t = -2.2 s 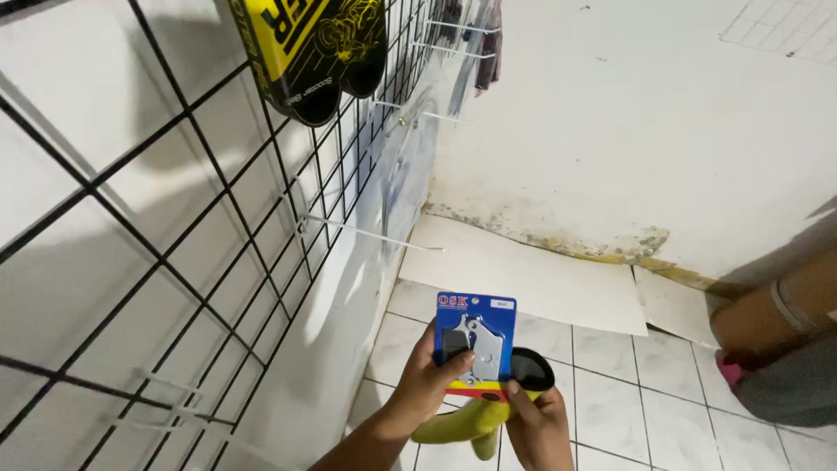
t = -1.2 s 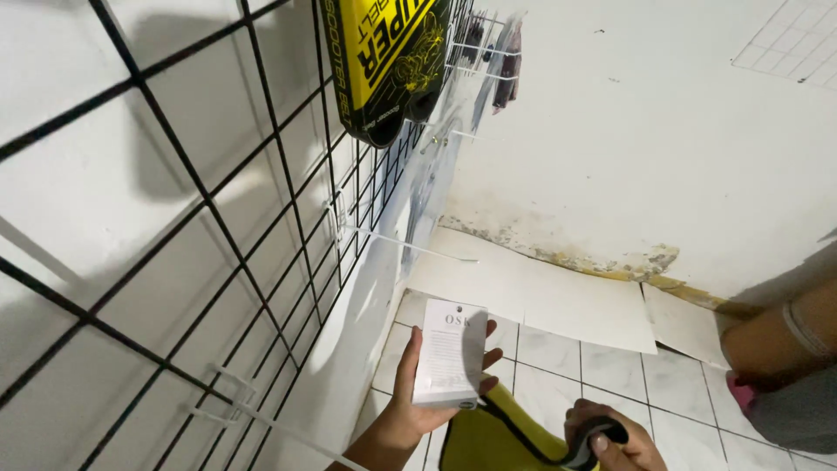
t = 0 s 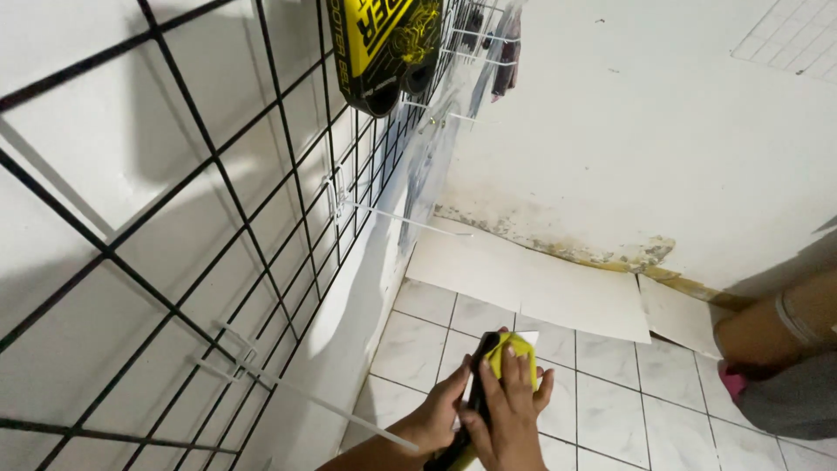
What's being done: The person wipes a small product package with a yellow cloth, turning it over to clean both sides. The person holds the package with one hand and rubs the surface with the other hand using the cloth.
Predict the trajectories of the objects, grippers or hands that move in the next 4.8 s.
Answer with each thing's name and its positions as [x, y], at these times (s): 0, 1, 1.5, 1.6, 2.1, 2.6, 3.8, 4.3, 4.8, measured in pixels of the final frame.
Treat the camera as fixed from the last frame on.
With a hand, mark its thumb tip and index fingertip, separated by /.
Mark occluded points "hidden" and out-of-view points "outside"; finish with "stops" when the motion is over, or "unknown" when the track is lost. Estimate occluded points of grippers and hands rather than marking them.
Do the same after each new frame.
blue and white OSK brake pad package: [521, 343] [478, 349] [468, 353] [470, 353] [467, 351] [456, 357] [469, 367] [476, 354] [492, 355]
yellow and black cloth: [497, 364] [473, 382] [466, 395] [466, 400] [469, 401] [486, 396] [516, 354] [497, 386] [510, 379]
left hand: [464, 357]/[500, 350] [441, 329]/[496, 321] [435, 329]/[486, 316] [442, 330]/[489, 321] [440, 330]/[483, 320] [444, 346]/[476, 324] [456, 370]/[468, 347] [460, 380]/[476, 355] [468, 371]/[487, 352]
right hand: [459, 414]/[479, 366] [452, 432]/[441, 398] [452, 429]/[442, 409] [447, 438]/[435, 414] [463, 433]/[447, 412] [476, 427]/[465, 403] [501, 374]/[495, 360] [481, 400]/[477, 393] [500, 392]/[493, 388]

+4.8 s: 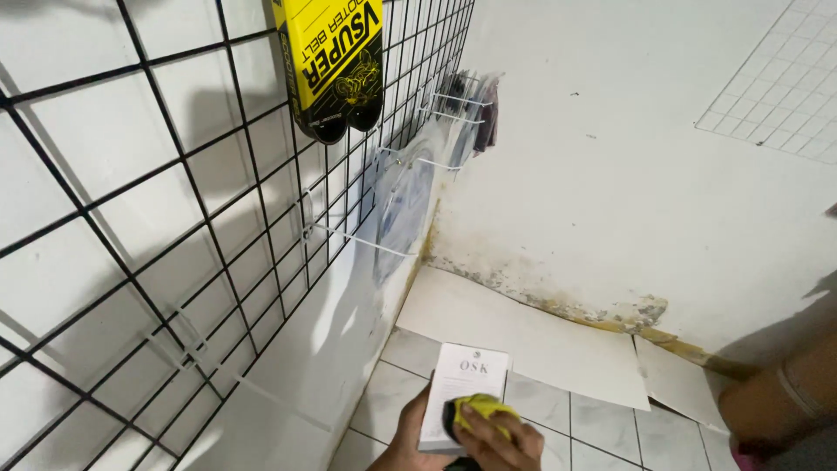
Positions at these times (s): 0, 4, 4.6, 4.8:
blue and white OSK brake pad package: [463, 392] [470, 416] [473, 407] [476, 405]
yellow and black cloth: [477, 416] [493, 364] [514, 368] [524, 366]
left hand: [437, 407]/[460, 390] [479, 449]/[501, 430] [459, 382]/[478, 364] [460, 385]/[478, 365]
right hand: [467, 429]/[459, 424] [496, 409]/[471, 371] [513, 401]/[496, 366] [516, 405]/[497, 365]

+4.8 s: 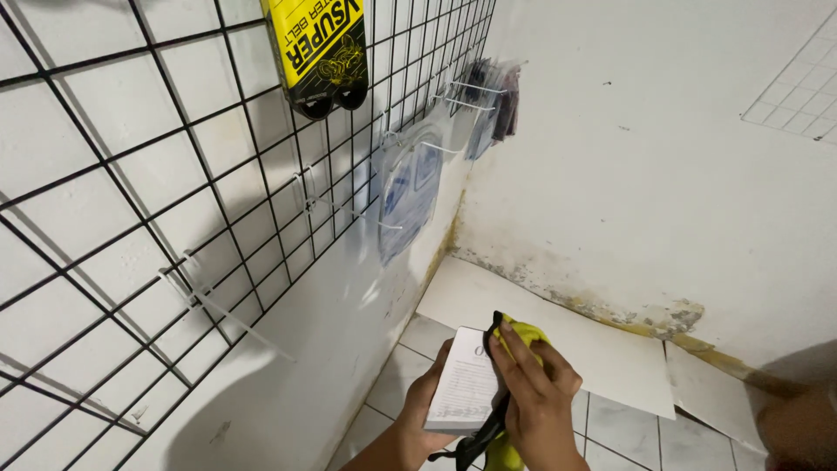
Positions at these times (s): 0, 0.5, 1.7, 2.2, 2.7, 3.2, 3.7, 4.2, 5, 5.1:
yellow and black cloth: [515, 345] [496, 351] [505, 348] [501, 348] [503, 343] [517, 336] [507, 342] [505, 331] [497, 335] [493, 334]
right hand: [505, 383]/[488, 342] [485, 387]/[471, 353] [495, 380]/[477, 347] [493, 381]/[476, 348] [495, 377]/[477, 345] [509, 369]/[494, 336] [504, 376]/[486, 342] [504, 365]/[484, 332] stops

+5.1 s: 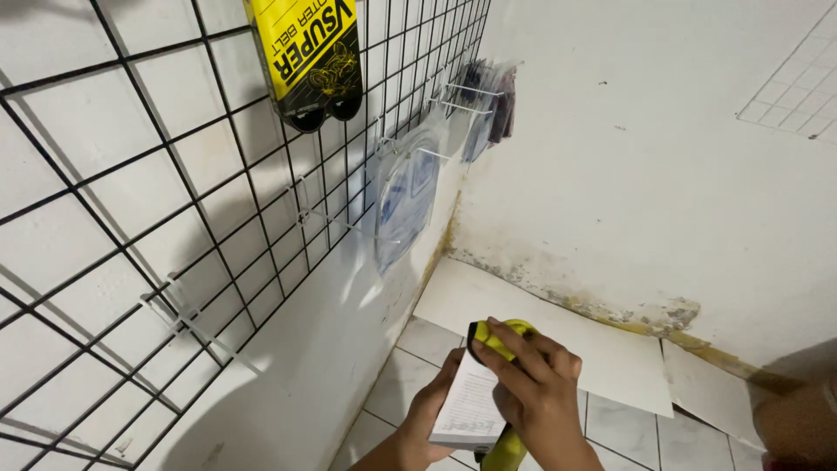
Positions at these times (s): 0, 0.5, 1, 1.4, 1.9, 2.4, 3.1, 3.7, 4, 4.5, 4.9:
blue and white OSK brake pad package: [475, 396] [459, 379] [473, 388] [471, 384] [467, 385] [462, 381] [467, 383] [466, 389] [466, 387] [465, 388] [469, 381]
yellow and black cloth: [494, 343] [521, 348] [532, 347] [530, 351] [505, 344] [509, 347] [502, 348] [508, 355] [510, 353] [509, 352] [533, 352]
left hand: [453, 365]/[476, 351] [441, 355]/[470, 339] [447, 360]/[482, 345] [449, 355]/[484, 344] [446, 358]/[476, 341] [439, 345]/[471, 342] [444, 358]/[475, 349] stops
right hand: [505, 379]/[480, 344] [528, 383]/[498, 348] [536, 388]/[509, 350] [535, 383]/[510, 354] [506, 381]/[483, 345] [512, 380]/[491, 351] [505, 385]/[490, 345] [519, 393]/[492, 353] [515, 388]/[494, 351] [507, 388]/[489, 353] [526, 389]/[513, 359]

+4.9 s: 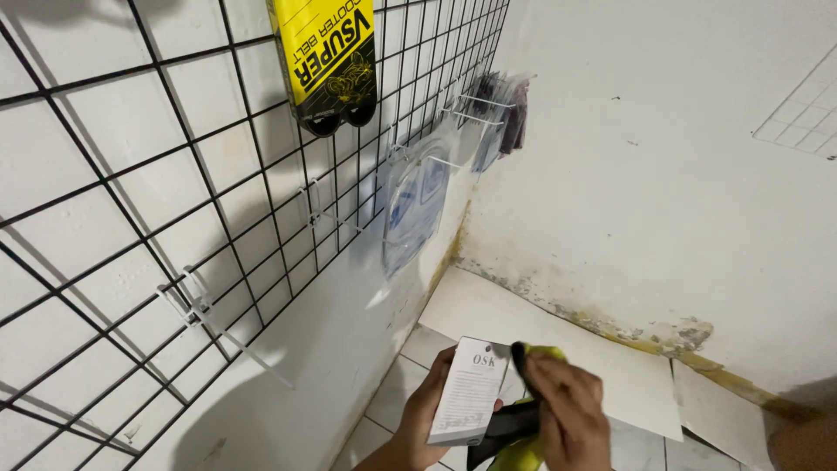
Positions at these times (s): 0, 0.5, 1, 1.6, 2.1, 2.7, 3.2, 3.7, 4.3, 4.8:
blue and white OSK brake pad package: [469, 391] [472, 397] [471, 407] [464, 394] [464, 397] [465, 391] [454, 366] [447, 353] [439, 347] [463, 351]
yellow and black cloth: [535, 364] [482, 381] [496, 360] [496, 348] [485, 350] [506, 349] [502, 374] [493, 388] [483, 390] [454, 382]
left hand: [448, 371]/[475, 352] [474, 399]/[487, 364] [465, 372]/[485, 362] [451, 367]/[473, 355] [453, 367]/[475, 354] [445, 365]/[464, 350] [433, 348]/[456, 328] [425, 336]/[459, 314] [419, 333]/[449, 309] [434, 340]/[479, 330]
right hand: [527, 401]/[514, 370] [479, 408]/[469, 381] [488, 401]/[477, 367] [489, 388]/[477, 349] [483, 388]/[470, 351] [504, 386]/[488, 347] [501, 408]/[485, 377] [486, 421]/[475, 391] [475, 424]/[467, 392] [446, 423]/[435, 392]

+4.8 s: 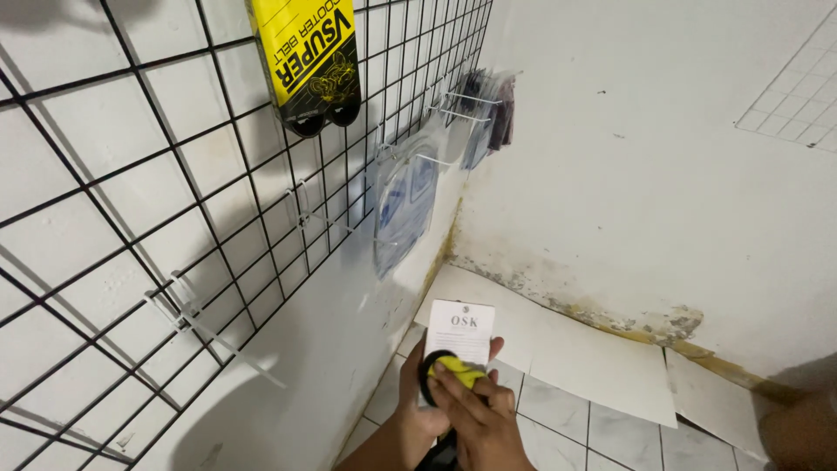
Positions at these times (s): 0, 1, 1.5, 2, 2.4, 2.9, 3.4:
blue and white OSK brake pad package: [458, 345] [484, 340] [478, 335] [488, 337] [501, 350] [498, 354] [494, 365]
yellow and black cloth: [449, 375] [484, 422] [504, 399] [490, 363] [495, 357] [489, 372] [489, 365]
left hand: [428, 335]/[473, 324] [483, 384]/[463, 327] [470, 375]/[460, 320] [473, 398]/[470, 331] [479, 409]/[482, 347] [468, 426]/[482, 359] [472, 428]/[468, 362]
right hand: [441, 416]/[430, 386] [501, 380]/[502, 348] [526, 388]/[528, 351] [472, 399]/[470, 360] [475, 392]/[478, 348] [465, 415]/[477, 366] [461, 414]/[474, 360]

